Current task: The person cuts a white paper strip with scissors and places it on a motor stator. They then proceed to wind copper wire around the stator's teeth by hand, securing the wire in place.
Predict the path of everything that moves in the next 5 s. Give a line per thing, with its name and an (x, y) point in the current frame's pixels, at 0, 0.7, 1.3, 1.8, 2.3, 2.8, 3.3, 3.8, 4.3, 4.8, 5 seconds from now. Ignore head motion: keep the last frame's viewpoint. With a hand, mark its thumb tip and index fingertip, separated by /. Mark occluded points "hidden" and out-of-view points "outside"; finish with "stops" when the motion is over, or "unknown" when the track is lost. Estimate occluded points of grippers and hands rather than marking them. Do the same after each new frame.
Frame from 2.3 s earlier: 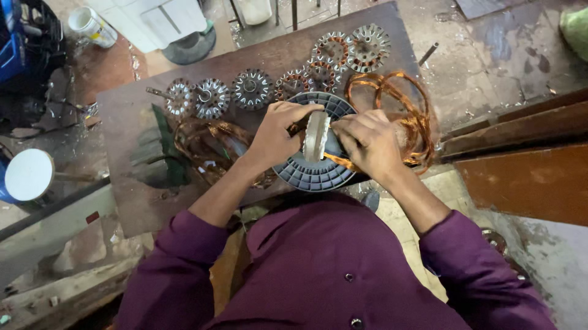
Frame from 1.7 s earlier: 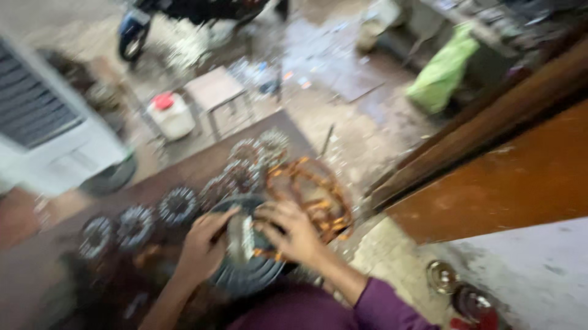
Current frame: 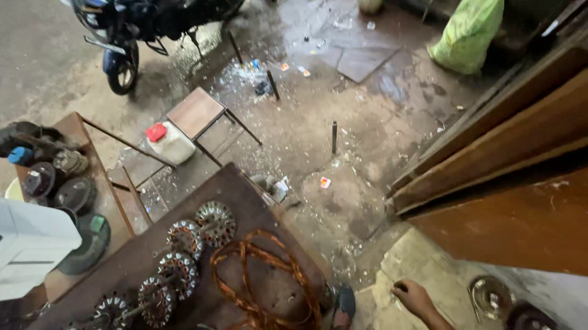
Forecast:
wooden drawer: hidden hidden outside outside outside outside outside outside outside (275, 319) (275, 319)
left hand: outside/(133, 311) outside outside outside outside outside outside outside outside outside outside
right hand: (383, 287)/(387, 284) (375, 316)/(380, 309) outside outside outside outside outside outside outside outside outside

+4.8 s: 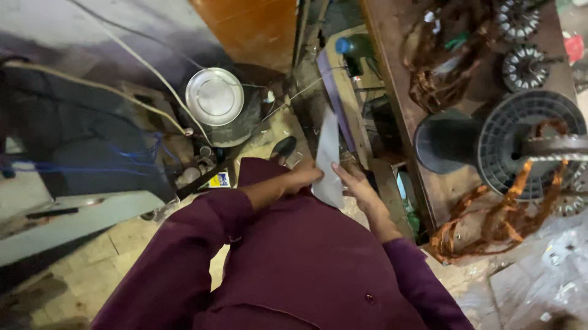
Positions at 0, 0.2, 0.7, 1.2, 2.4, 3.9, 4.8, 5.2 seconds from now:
white paper sheet: (328, 160) (317, 139) (314, 139) (312, 125) (319, 135) (329, 138) stops
left hand: (327, 173)/(328, 169) (336, 180)/(336, 168) (326, 156)/(329, 158) (322, 169)/(325, 173) (327, 168)/(330, 173) stops
right hand: (339, 166)/(341, 165) (326, 158)/(320, 162) (335, 151)/(336, 146) (347, 114)/(348, 114) (388, 93)/(400, 92) (387, 79)/(402, 76) (385, 95)/(401, 93) (386, 86)/(404, 84)

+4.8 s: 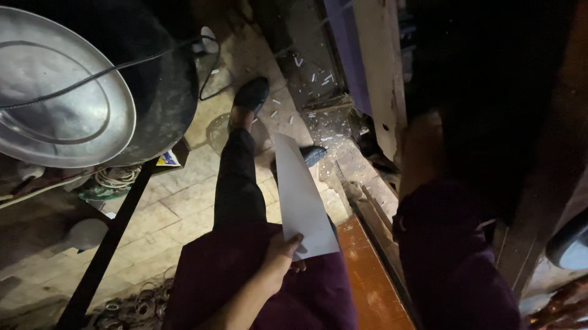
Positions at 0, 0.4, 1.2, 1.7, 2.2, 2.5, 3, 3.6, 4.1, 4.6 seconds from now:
white paper sheet: (303, 200) (308, 198) (295, 199) (292, 199) outside outside outside hidden hidden hidden
green-handled scissors: hidden hidden hidden (391, 310) outside outside outside outside outside outside
left hand: (300, 235)/(303, 242) (301, 235)/(305, 241) (289, 229)/(291, 231) (298, 215)/(302, 208) outside outside outside unknown
right hand: (418, 99)/(443, 92) (427, 82)/(454, 75) (467, 1)/(478, 10) outside/(421, 309) outside outside outside outside outside outside

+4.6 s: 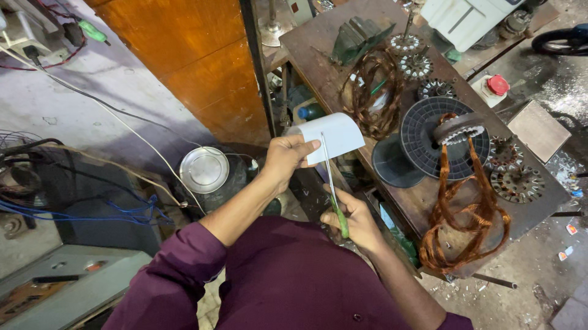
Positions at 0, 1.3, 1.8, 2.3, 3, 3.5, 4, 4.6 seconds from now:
white paper sheet: (329, 137) (337, 159) (332, 150) (320, 131) (319, 153) (314, 154) (313, 169) (322, 183)
green-handled scissors: (334, 194) (343, 208) (343, 204) (343, 225) (338, 222) (336, 223) (337, 231) (320, 209)
narrow white paper strip: hidden hidden hidden hidden hidden hidden (316, 197) (297, 223)
left hand: (316, 143)/(317, 150) (327, 146)/(330, 145) (326, 140)/(331, 137) (321, 132)/(326, 130) (313, 141)/(320, 136) (308, 131)/(313, 129) (309, 148)/(304, 150) (304, 173)/(303, 172)
right hand: (322, 217)/(325, 186) (327, 221)/(326, 206) (327, 219)/(328, 198) (325, 224)/(326, 210) (318, 223)/(320, 213) (316, 222)/(321, 216) (312, 228)/(312, 206) (310, 227)/(306, 211)

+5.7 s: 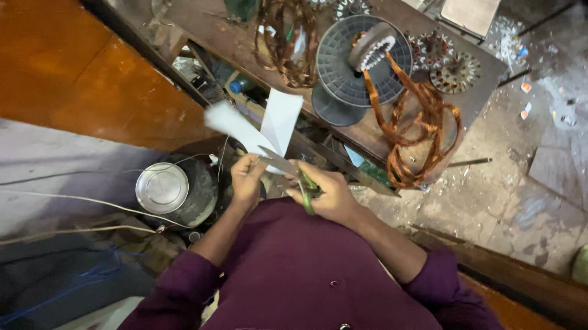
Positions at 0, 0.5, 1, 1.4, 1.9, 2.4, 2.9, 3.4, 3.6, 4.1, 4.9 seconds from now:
wooden drawer: (366, 168) (366, 168) (355, 162) (365, 173) stops
white paper sheet: (280, 121) (355, 151) (354, 161) stops
green-handled scissors: (294, 172) (372, 182) (376, 179) (336, 155) (311, 101) (323, 157) (328, 131) stops
narrow white paper strip: (241, 130) (286, 156) (319, 175) (300, 158) (266, 110) (256, 84) (294, 78) (277, 74) stops
left hand: (268, 163)/(269, 161) (336, 169)/(339, 163) (335, 164)/(334, 162) (302, 154)/(312, 132) (286, 160)/(281, 134) (312, 82)/(317, 72) (327, 85)/(325, 74) stops
right hand: (292, 196)/(296, 159) (358, 205)/(373, 174) (359, 195)/(380, 169) (319, 169)/(342, 143) (282, 109)/(306, 86) (302, 158)/(323, 128) (309, 150)/(317, 122) (311, 154)/(318, 126) (308, 152)/(315, 127) stops

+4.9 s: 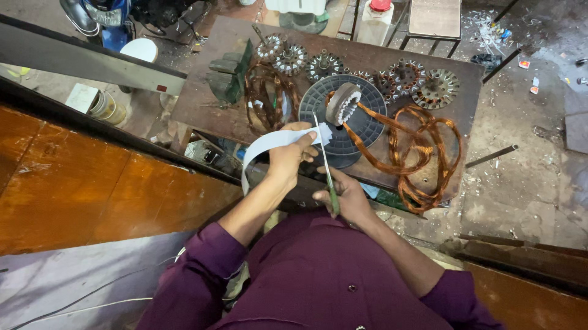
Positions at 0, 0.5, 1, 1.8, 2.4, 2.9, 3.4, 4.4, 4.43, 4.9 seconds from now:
green-handled scissors: (328, 172) (330, 174) (330, 172) (328, 175) (332, 170) (297, 175) (289, 176) (306, 182) stops
narrow white paper strip: (274, 139) (268, 143) (270, 138) (268, 144) (231, 107) (225, 117) (233, 125) (251, 133) (255, 137) (255, 141)
left hand: (312, 134)/(309, 126) (308, 132)/(308, 124) (309, 136)/(309, 128) (309, 135)/(308, 126) (277, 137)/(279, 133) (253, 140)/(263, 140) (251, 144)/(261, 144) (253, 139)/(262, 132) stops
right hand: (314, 197)/(319, 169) (316, 196)/(321, 168) (317, 198)/(323, 166) (314, 198)/(321, 165) (318, 197)/(324, 162) (294, 214)/(291, 172) (282, 213)/(284, 166) (300, 215)/(295, 174) (301, 215)/(295, 175) (300, 213)/(301, 171)

